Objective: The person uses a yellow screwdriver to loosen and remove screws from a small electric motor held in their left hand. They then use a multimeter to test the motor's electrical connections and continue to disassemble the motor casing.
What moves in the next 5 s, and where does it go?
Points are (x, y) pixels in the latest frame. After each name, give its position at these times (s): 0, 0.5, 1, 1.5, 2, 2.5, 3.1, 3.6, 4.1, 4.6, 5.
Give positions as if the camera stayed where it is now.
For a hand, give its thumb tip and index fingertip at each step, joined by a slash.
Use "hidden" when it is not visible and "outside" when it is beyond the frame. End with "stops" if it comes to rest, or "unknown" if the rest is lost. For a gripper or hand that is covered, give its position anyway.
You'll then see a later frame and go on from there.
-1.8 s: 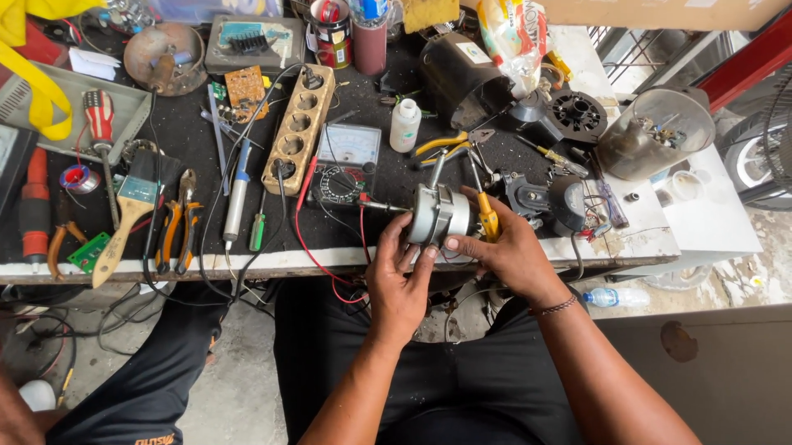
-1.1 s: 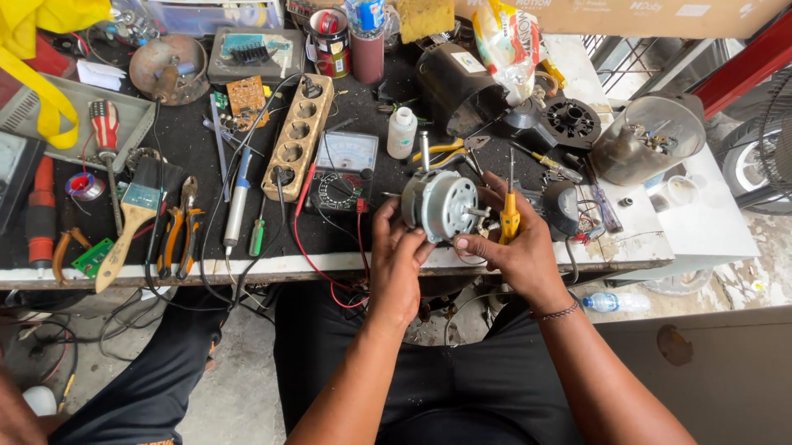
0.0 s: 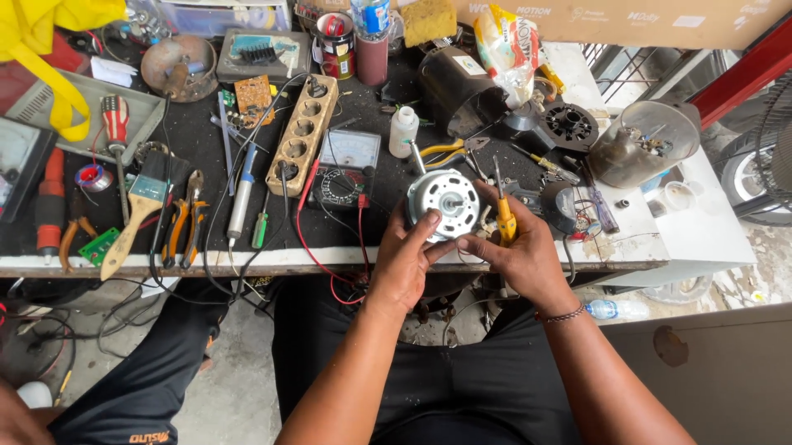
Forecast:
silver electric motor: (445, 205) (428, 205) (443, 223) (439, 209) (454, 215) (442, 246) (442, 257) stops
yellow screwdriver: (504, 208) (560, 190) (508, 158) (510, 168) stops
left hand: (438, 206)/(417, 186) (423, 219)/(397, 197) (444, 243)/(410, 206) (439, 229)/(408, 201) (401, 238)/(425, 216) (430, 293)/(415, 262) (428, 305)/(404, 290) (446, 305)/(430, 225) (450, 306)/(442, 224) (446, 309)/(443, 230) (449, 304)/(444, 232)
right hand: (469, 238)/(493, 178) (534, 206)/(550, 186) (513, 169)/(504, 151) (476, 239)/(472, 165) (459, 260)/(461, 171) (445, 283)/(434, 205) (447, 297)/(435, 214) (450, 301)/(440, 220) (452, 304)/(448, 216) (613, 198)/(621, 201) (606, 212)/(615, 215)

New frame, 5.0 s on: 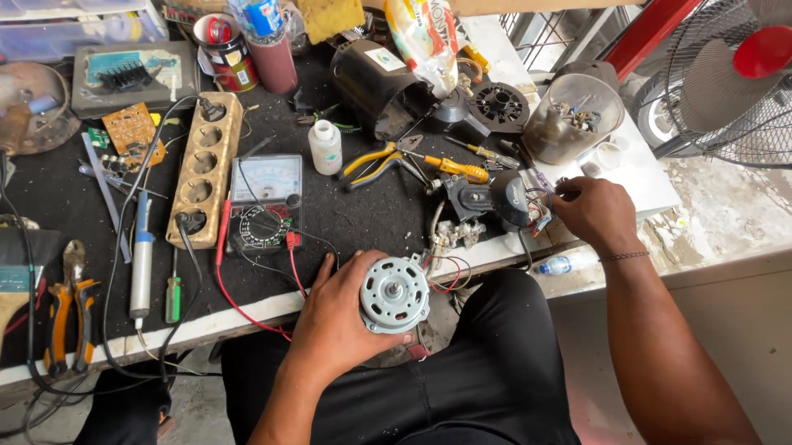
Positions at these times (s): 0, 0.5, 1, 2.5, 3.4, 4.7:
silver electric motor: (395, 294) (393, 295) (390, 296) (390, 296) (385, 288) (382, 284)
translucent purple tester screwdriver: (541, 180) (497, 117) (321, 84) (369, 101) (477, 258) (440, 264)
left hand: (409, 339)/(387, 264) (404, 345)/(379, 260) (399, 340)/(377, 262) (403, 346)/(380, 262) (403, 338)/(375, 259) (402, 337)/(372, 256)
right hand: (550, 196)/(558, 196) (523, 131)/(536, 118) (332, 60)/(368, 69) (391, 80)/(398, 93) (518, 240)/(513, 230) (473, 248)/(474, 242)

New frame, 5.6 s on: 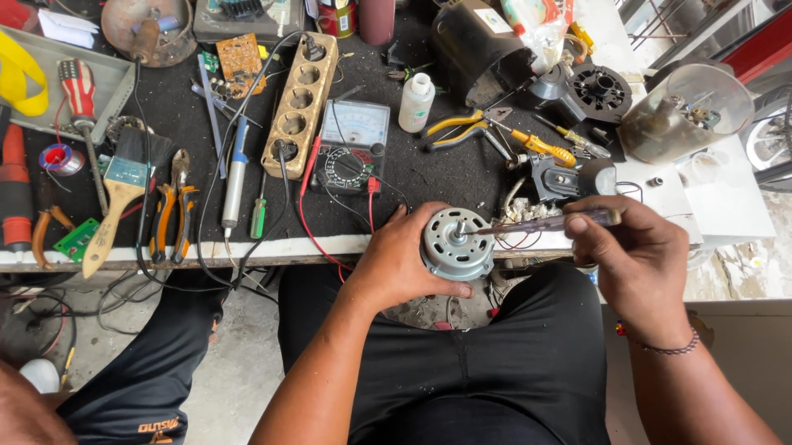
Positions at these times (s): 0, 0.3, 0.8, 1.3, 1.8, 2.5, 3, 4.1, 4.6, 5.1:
translucent purple tester screwdriver: (544, 224) (576, 145) (457, 40) (429, 63) (427, 56) (428, 65) (466, 46) (540, 208) (540, 206) (547, 211)
right hand: (575, 217)/(574, 211) (609, 132)/(616, 152) (467, 15)/(492, 31) (424, 44)/(445, 53) (416, 65)/(429, 64) (418, 53)/(438, 55) (481, 20)/(489, 45) (575, 197)/(570, 192) (573, 196)/(568, 191) (582, 200)/(577, 195)

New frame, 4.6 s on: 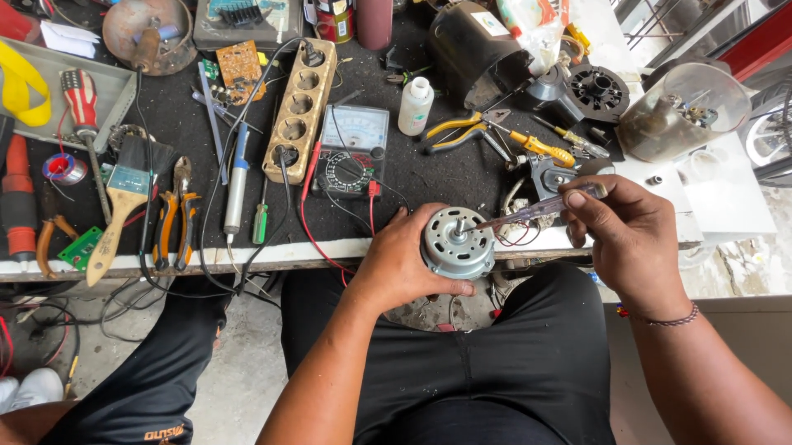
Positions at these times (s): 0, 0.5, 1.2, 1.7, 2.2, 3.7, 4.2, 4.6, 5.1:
translucent purple tester screwdriver: (540, 209) (547, 213) (543, 221) (543, 224) (545, 223) (424, 59) (424, 62) (428, 69) (469, 63)
right hand: (572, 198)/(567, 193) (582, 202)/(576, 197) (576, 214)/(571, 206) (571, 222)/(569, 208) (573, 220)/(570, 207) (413, 65)/(429, 68) (415, 70)/(428, 72) (421, 57)/(434, 63) (488, 40)/(495, 58)

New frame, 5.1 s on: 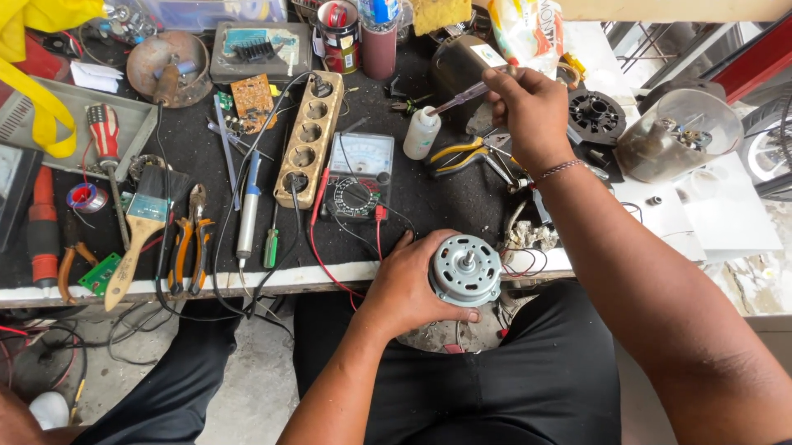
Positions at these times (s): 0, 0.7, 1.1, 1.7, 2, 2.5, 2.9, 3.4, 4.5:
translucent purple tester screwdriver: (470, 94) (504, 92) (575, 196) (544, 252) (542, 252) (545, 252) (543, 252) (548, 247) (429, 96)
right hand: (488, 73)/(496, 90) (537, 73)/(535, 82) (618, 181)/(611, 174) (576, 248)/(573, 237) (572, 249)/(570, 236) (576, 248)/(574, 237) (573, 247)/(571, 237) (584, 243)/(579, 230) (427, 77)/(442, 84)

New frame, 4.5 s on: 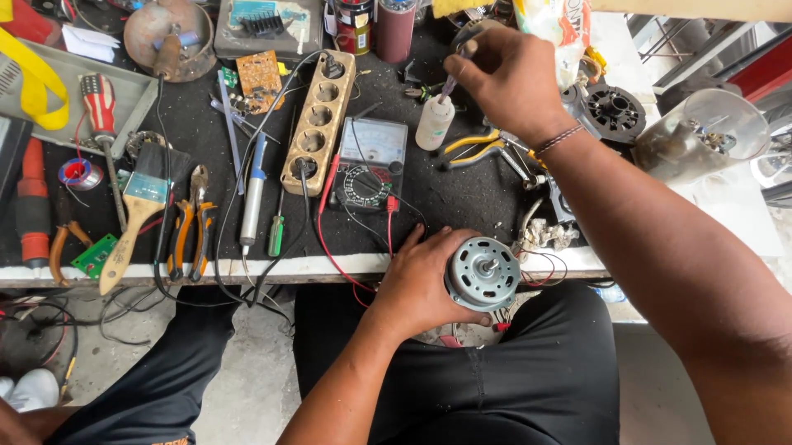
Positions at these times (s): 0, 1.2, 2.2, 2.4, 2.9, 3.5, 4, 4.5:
translucent purple tester screwdriver: (452, 82) (489, 72) (606, 253) (591, 263) (574, 264) (577, 261) (575, 263) (570, 266)
right hand: (450, 61)/(466, 69) (508, 45)/(519, 62) (661, 249)/(650, 233) (636, 264)/(629, 243) (611, 262)/(605, 248) (612, 260)/(606, 244) (611, 261)/(605, 247) (611, 268)/(605, 250)

